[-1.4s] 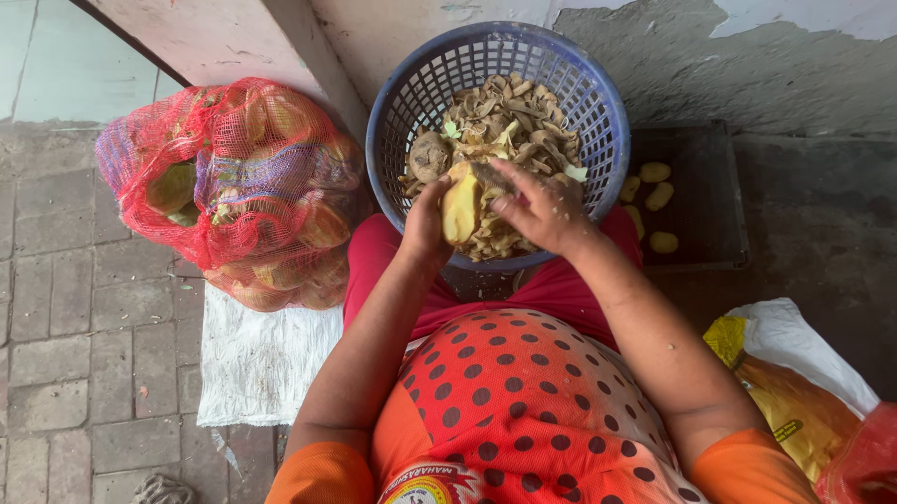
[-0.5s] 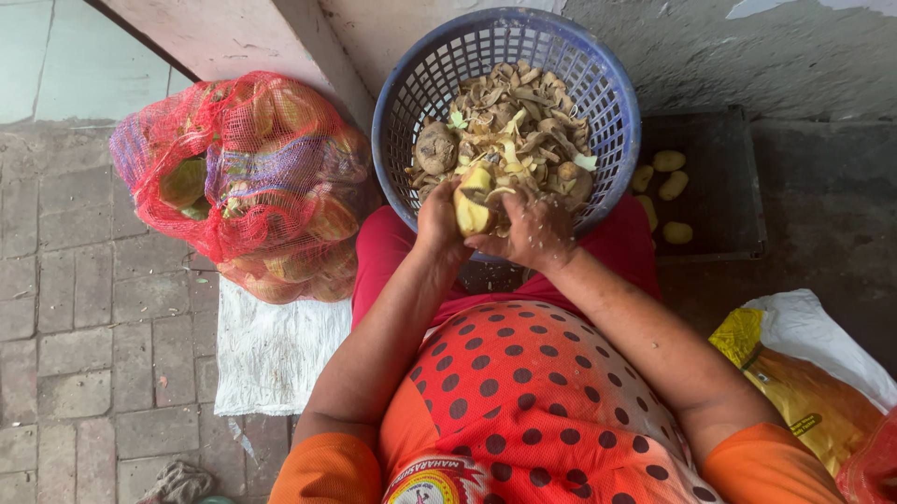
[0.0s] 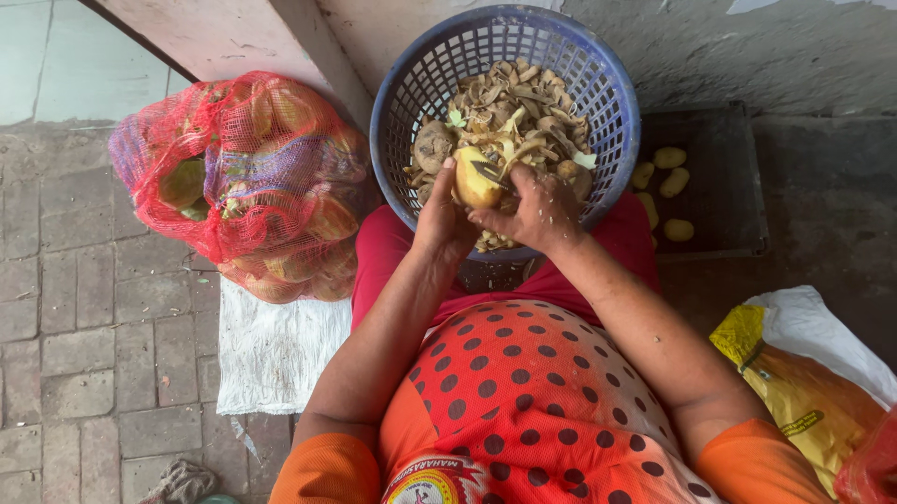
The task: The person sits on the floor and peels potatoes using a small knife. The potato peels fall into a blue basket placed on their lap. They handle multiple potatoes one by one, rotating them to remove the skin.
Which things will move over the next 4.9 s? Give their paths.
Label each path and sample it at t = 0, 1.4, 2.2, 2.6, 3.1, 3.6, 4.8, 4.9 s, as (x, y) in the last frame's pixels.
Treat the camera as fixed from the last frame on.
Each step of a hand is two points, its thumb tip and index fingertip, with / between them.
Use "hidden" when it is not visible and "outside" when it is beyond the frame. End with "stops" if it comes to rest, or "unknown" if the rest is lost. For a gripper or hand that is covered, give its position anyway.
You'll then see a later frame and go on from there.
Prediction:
large partly peeled potato: (476, 179) (467, 210) (479, 209) (481, 205) (465, 183) (479, 207) (467, 184) (465, 184)
small knife with pink handle: (505, 183) (494, 181) (503, 204) (505, 201) (493, 186) (505, 171) (486, 223) (486, 221)
left hand: (443, 162)/(473, 162) (455, 172)/(482, 179) (463, 169)/(497, 177) (464, 167)/(485, 168) (445, 164)/(474, 162) (464, 180)/(493, 189) (442, 171)/(476, 167) (440, 173)/(471, 168)
right hand: (474, 217)/(506, 178) (477, 249)/(501, 169) (482, 236)/(499, 189) (472, 236)/(499, 186) (498, 193)/(504, 199) (489, 210)/(516, 179) (471, 224)/(510, 213) (472, 222)/(508, 213)

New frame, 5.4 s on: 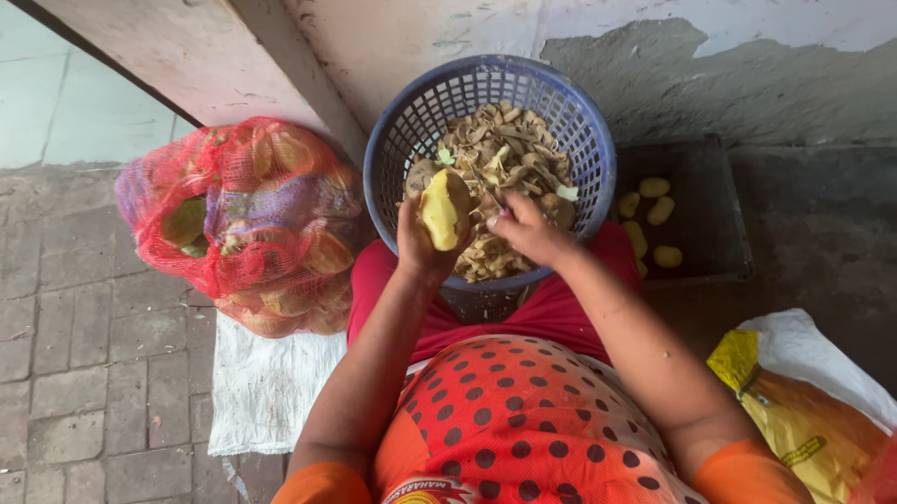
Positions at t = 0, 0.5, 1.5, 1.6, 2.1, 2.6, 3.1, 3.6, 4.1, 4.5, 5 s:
large partly peeled potato: (444, 210) (463, 230) (456, 235) (455, 231) (455, 213) (454, 210) (465, 234) (459, 230) (459, 226) (464, 235) (465, 239)
small knife with pink handle: (499, 204) (488, 184) (477, 226) (474, 223) (480, 243) (498, 187) (486, 194) (478, 221) (492, 199) (491, 200) (484, 219)
left hand: (417, 193)/(454, 181) (445, 211)/(473, 206) (436, 206)/(463, 203) (433, 206)/(461, 203) (430, 198)/(457, 193) (434, 194)/(464, 189) (450, 208)/(475, 211) (438, 208)/(460, 208) (440, 205)/(465, 205) (448, 210)/(477, 213) (444, 215)/(463, 217)
right hand: (485, 219)/(485, 211) (502, 175)/(499, 184) (472, 252)/(496, 239) (466, 274)/(489, 229) (459, 251)/(491, 243) (498, 196)/(497, 192) (498, 190)/(502, 201) (491, 215)/(489, 224) (504, 198)/(503, 217) (506, 196)/(505, 201) (495, 216)/(494, 225)

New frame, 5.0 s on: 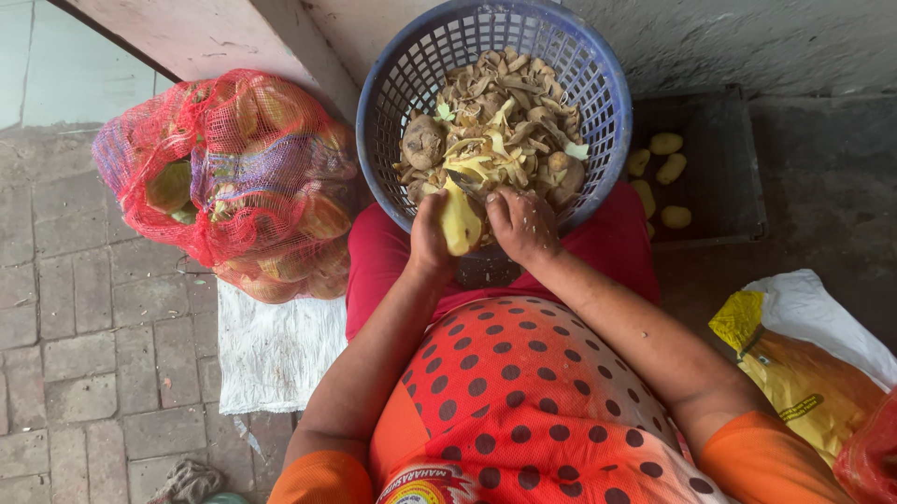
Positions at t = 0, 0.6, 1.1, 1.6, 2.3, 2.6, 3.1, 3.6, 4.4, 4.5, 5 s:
large partly peeled potato: (462, 217) (451, 213) (456, 197) (440, 184) (453, 182) (446, 178) (457, 200) (456, 203) (455, 185) (454, 184) (453, 170)
small knife with pink handle: (482, 196) (477, 205) (480, 203) (491, 170) (477, 202) (477, 207) (493, 169) (492, 174) (481, 193) (479, 186) (480, 184)
left hand: (439, 192)/(460, 193) (433, 182)/(460, 184) (428, 177)/(455, 173) (412, 170)/(447, 161) (434, 176)/(452, 170) (427, 172)/(449, 167) (436, 180)/(462, 178) (438, 183)/(460, 187) (427, 175)/(451, 168) (428, 173)/(450, 167) (433, 164)/(455, 155)
right hand: (494, 193)/(494, 201) (474, 224)/(493, 220) (465, 243)/(487, 199) (485, 187)/(489, 172) (457, 230)/(493, 208) (464, 220)/(487, 220) (479, 227)/(492, 154) (480, 226)/(506, 178) (464, 232)/(486, 194) (460, 240)/(486, 183) (458, 208)/(482, 170)

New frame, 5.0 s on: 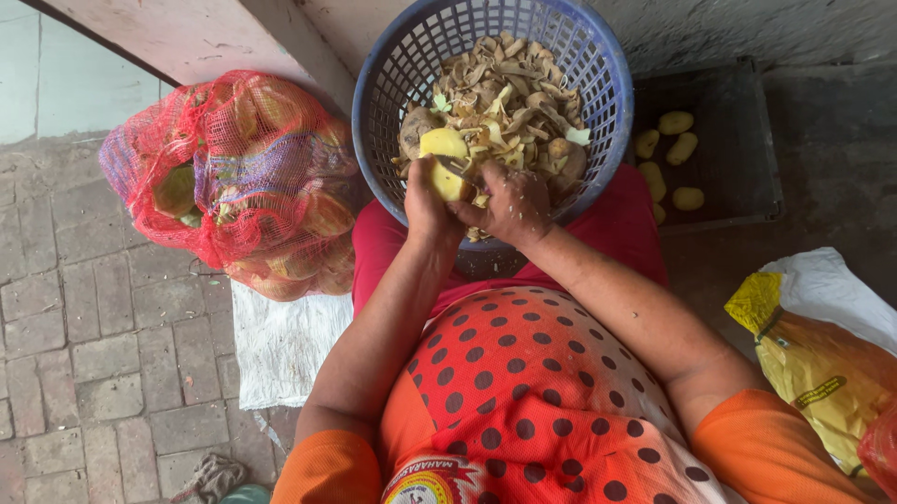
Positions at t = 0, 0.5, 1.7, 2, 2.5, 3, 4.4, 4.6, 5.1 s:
large partly peeled potato: (446, 164) (428, 170) (447, 187) (446, 188) (432, 182) (454, 203) (447, 191) (448, 194) (453, 189)
small knife with pink handle: (471, 178) (475, 161) (465, 189) (459, 208) (482, 166) (480, 161) (466, 217) (466, 214) (460, 219)
left hand: (425, 159)/(447, 149) (409, 168)/(430, 156) (427, 178)/(441, 175) (427, 182)/(454, 173) (413, 178)/(431, 164) (438, 184)/(457, 175) (430, 188)/(458, 177) (431, 185)/(462, 177) (435, 180)/(462, 168)
right hand: (449, 204)/(473, 163) (472, 175)/(468, 166) (441, 237)/(472, 189) (443, 225)/(472, 206) (475, 182)/(470, 167) (466, 218)/(485, 156) (448, 234)/(484, 210) (448, 238)/(485, 208) (450, 225)/(476, 203)

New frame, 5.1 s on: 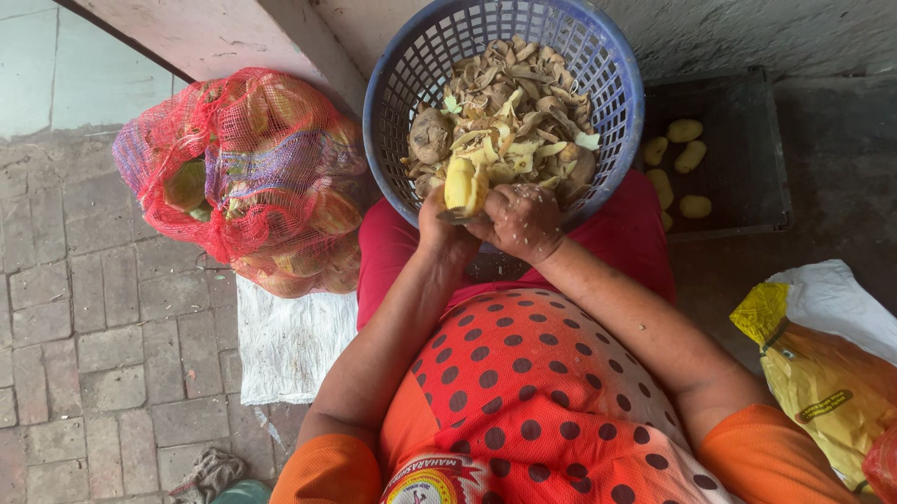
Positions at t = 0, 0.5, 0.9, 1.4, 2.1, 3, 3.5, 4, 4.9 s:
large partly peeled potato: (464, 188) (455, 197) (470, 213) (473, 216) (477, 222) (478, 219) (471, 208) (448, 191) (447, 204)
small knife with pink handle: (471, 218) (493, 168) (491, 168) (492, 170) (489, 194) (494, 208) (487, 215) (516, 182) (523, 187)
left hand: (446, 178)/(473, 167) (431, 180)/(461, 175) (454, 185)/(488, 190) (463, 186)/(487, 194) (458, 186)/(490, 193) (461, 171)/(496, 177) (451, 173)/(476, 175) (418, 162)/(452, 156) (423, 196)/(470, 158)
right hand: (460, 223)/(487, 202) (489, 186)/(498, 154) (480, 213)/(501, 166) (490, 211)/(501, 174) (479, 259)/(506, 188) (471, 258)/(495, 189) (469, 245)/(503, 215) (503, 199)/(496, 176) (531, 169)/(510, 193)

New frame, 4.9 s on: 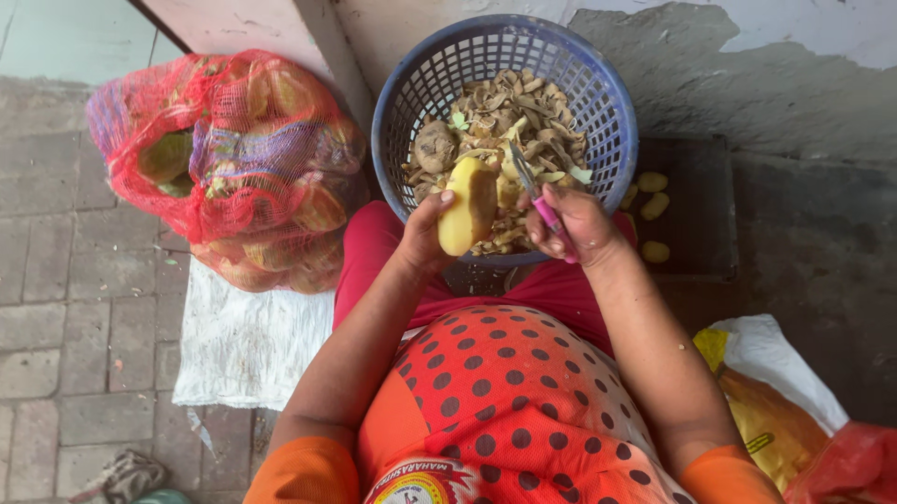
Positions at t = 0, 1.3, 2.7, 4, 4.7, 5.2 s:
large partly peeled potato: (467, 206) (477, 219) (460, 201) (476, 227) (470, 218) (471, 215)
small knife with pink handle: (540, 202) (505, 175) (508, 206) (514, 197) (500, 222) (500, 219)
left hand: (449, 193)/(493, 167) (458, 190)/(497, 194) (434, 176)/(466, 173) (467, 192)/(495, 203) (460, 186)/(485, 197) (456, 185)/(478, 190)
right hand: (549, 185)/(526, 205) (491, 226)/(510, 160) (497, 220)/(492, 209) (498, 246)/(525, 199) (486, 237)/(504, 213) (483, 242)/(512, 222)

